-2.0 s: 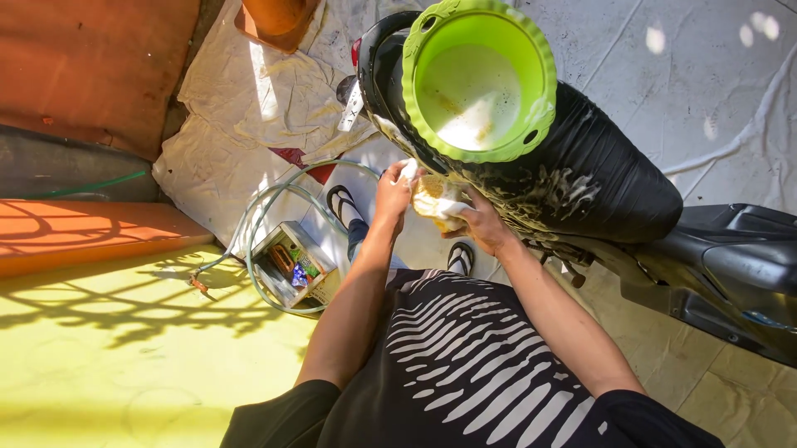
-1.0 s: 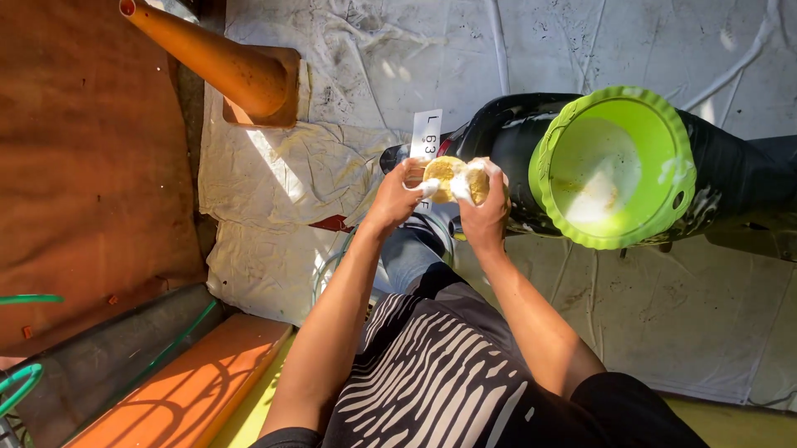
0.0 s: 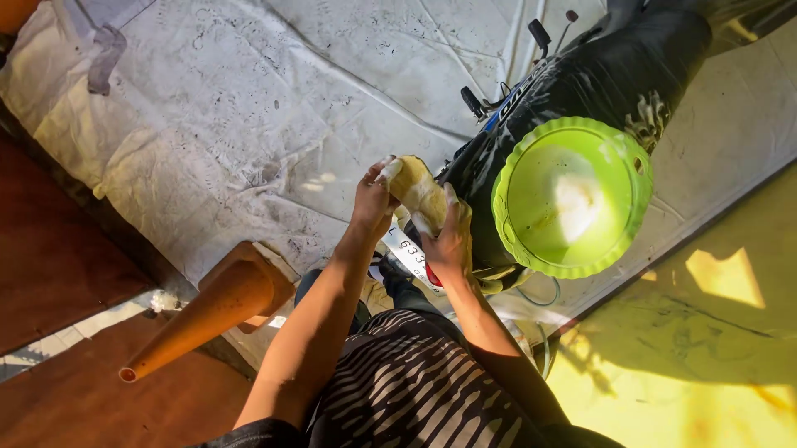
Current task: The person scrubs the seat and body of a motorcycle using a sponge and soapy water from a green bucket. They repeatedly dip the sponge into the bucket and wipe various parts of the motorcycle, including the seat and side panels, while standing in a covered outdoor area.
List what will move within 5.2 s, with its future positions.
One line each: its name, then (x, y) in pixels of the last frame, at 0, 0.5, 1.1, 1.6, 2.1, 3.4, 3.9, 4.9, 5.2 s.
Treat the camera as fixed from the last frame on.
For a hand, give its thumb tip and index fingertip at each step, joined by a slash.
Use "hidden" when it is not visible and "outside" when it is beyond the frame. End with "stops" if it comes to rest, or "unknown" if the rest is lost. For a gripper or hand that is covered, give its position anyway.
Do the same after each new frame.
yellow soapy sponge: (421, 194) (418, 111) (482, 76) (495, 59) (503, 83) (507, 76) (495, 94) (518, 68) (518, 64)
left hand: (386, 175)/(389, 157) (414, 96)/(410, 108) (481, 76)/(480, 77) (498, 47)/(502, 27) (523, 75)/(525, 71) (530, 68)/(519, 70) (518, 88)/(501, 95) (538, 61)/(541, 65) (558, 46)/(543, 59)
right hand: (418, 215)/(447, 180) (424, 151)/(464, 143) (466, 90)/(475, 95) (481, 102)/(506, 99) (547, 49)/(562, 57) (515, 55)/(529, 78) (500, 91)/(488, 109) (518, 74)/(517, 88) (523, 73)/(522, 89)

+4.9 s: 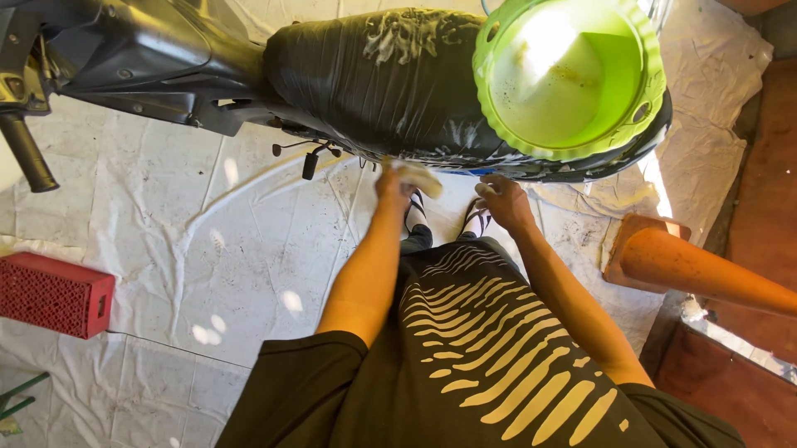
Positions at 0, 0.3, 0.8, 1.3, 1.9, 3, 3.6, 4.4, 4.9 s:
yellow soapy sponge: (416, 179) (405, 179) (484, 190) (496, 209) (459, 186) (360, 164) (545, 190) (495, 184) (472, 183)
left hand: (404, 168)/(397, 162) (375, 159)/(384, 161) (457, 166)/(456, 168) (465, 197)/(466, 186) (400, 185)/(398, 176) (305, 195)/(308, 188) (357, 176)/(366, 167) (459, 181)/(460, 180) (448, 177)/(446, 180)
right hand: (477, 190)/(477, 181) (475, 188)/(475, 176) (513, 202)/(516, 195) (522, 217)/(520, 211) (468, 178)/(464, 172) (357, 160)/(362, 161) (556, 186)/(568, 186) (515, 190)/(530, 169) (485, 181)/(499, 178)

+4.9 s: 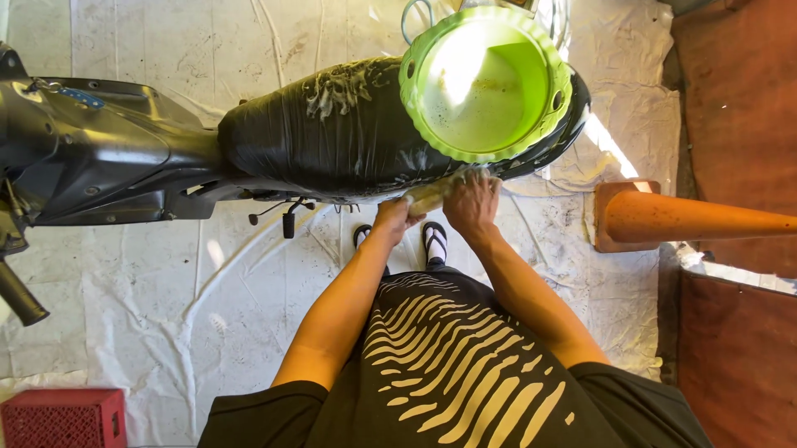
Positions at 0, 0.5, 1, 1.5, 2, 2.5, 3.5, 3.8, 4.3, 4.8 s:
yellow soapy sponge: (432, 195) (375, 213) (389, 213) (405, 208) (420, 208) (464, 186) (489, 179) (576, 114) (431, 211) (361, 202)
left hand: (409, 196)/(409, 199) (351, 203)/(360, 207) (340, 211)/(342, 209) (338, 212)/(342, 208) (359, 199)/(361, 195) (413, 193)/(416, 189) (425, 182)/(430, 175) (429, 182)/(435, 175) (414, 198)/(417, 194) (338, 218)/(342, 214)
right hand: (443, 190)/(455, 184) (378, 239)/(381, 204) (380, 218)/(395, 212) (413, 202)/(410, 204) (418, 204)/(424, 197) (453, 192)/(448, 181) (491, 182)/(499, 183) (577, 119)/(598, 109) (437, 211)/(449, 204) (379, 204)/(375, 204)

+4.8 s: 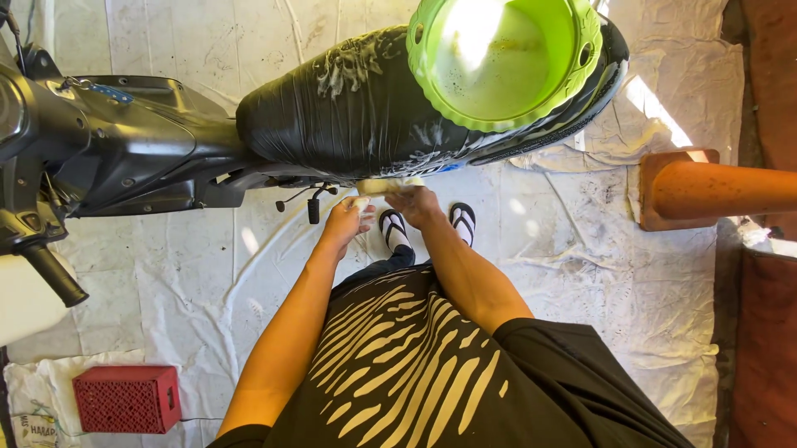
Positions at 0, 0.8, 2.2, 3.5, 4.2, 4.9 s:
yellow soapy sponge: (387, 187) (550, 155) (503, 52) stops
left hand: (363, 202)/(367, 198) (411, 184)/(414, 178) (741, 15)/outside outside outside outside
right hand: (404, 187)/(401, 187) (571, 157)/(570, 157) (780, 2)/outside outside outside outside

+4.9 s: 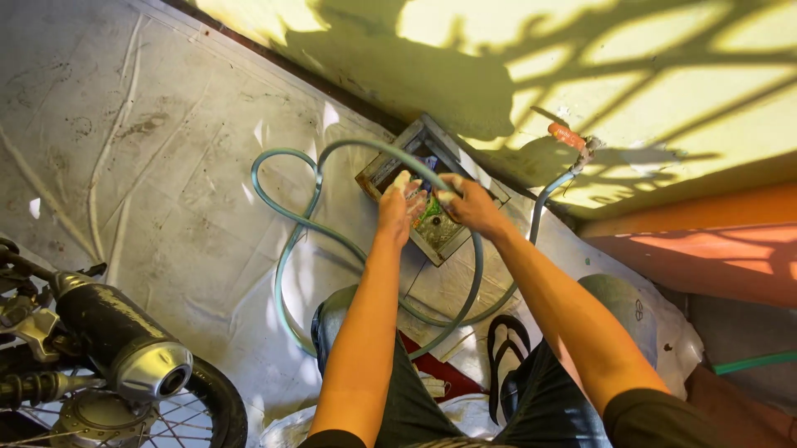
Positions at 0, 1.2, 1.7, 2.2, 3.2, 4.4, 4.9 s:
pale green water hose: (336, 236) (315, 243) (286, 238) (146, 269) outside outside outside
orange tap handle: (565, 136) (568, 166) (562, 158) stops
left hand: (405, 175)/(408, 177) (269, 140)/(302, 155) (260, 159)/(305, 185) unknown
right hand: (438, 199)/(434, 183) (565, 187)/(539, 168) (215, 65)/(246, 57) unknown

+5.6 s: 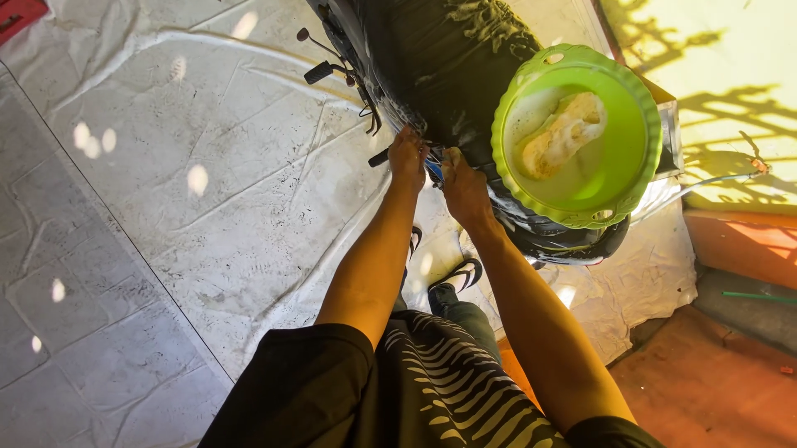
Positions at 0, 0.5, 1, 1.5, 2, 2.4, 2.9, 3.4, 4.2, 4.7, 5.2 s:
pale green water hose: (666, 202) (681, 172) (672, 163) (674, 157) (667, 158) (663, 167) (662, 170) (665, 168) (677, 199) (683, 215) (687, 229)
left hand: (413, 134)/(412, 123) (395, 113)/(395, 107) (394, 103)/(392, 99) (403, 123)/(389, 123) (418, 154)/(426, 162) (396, 145)/(394, 130) (410, 150)/(397, 119) (402, 143)/(396, 133) (438, 180)/(443, 177) (447, 187)/(441, 180) (461, 210)/(475, 216)
right hand: (444, 164)/(445, 152) (435, 146)/(433, 133) (425, 138)/(425, 128) (423, 143)/(420, 134) (411, 146)/(408, 137) (408, 146)/(406, 136) (400, 147)/(399, 139) (404, 148)/(403, 135) (469, 205)/(468, 197) (484, 216)/(482, 209) (504, 232)/(502, 225)

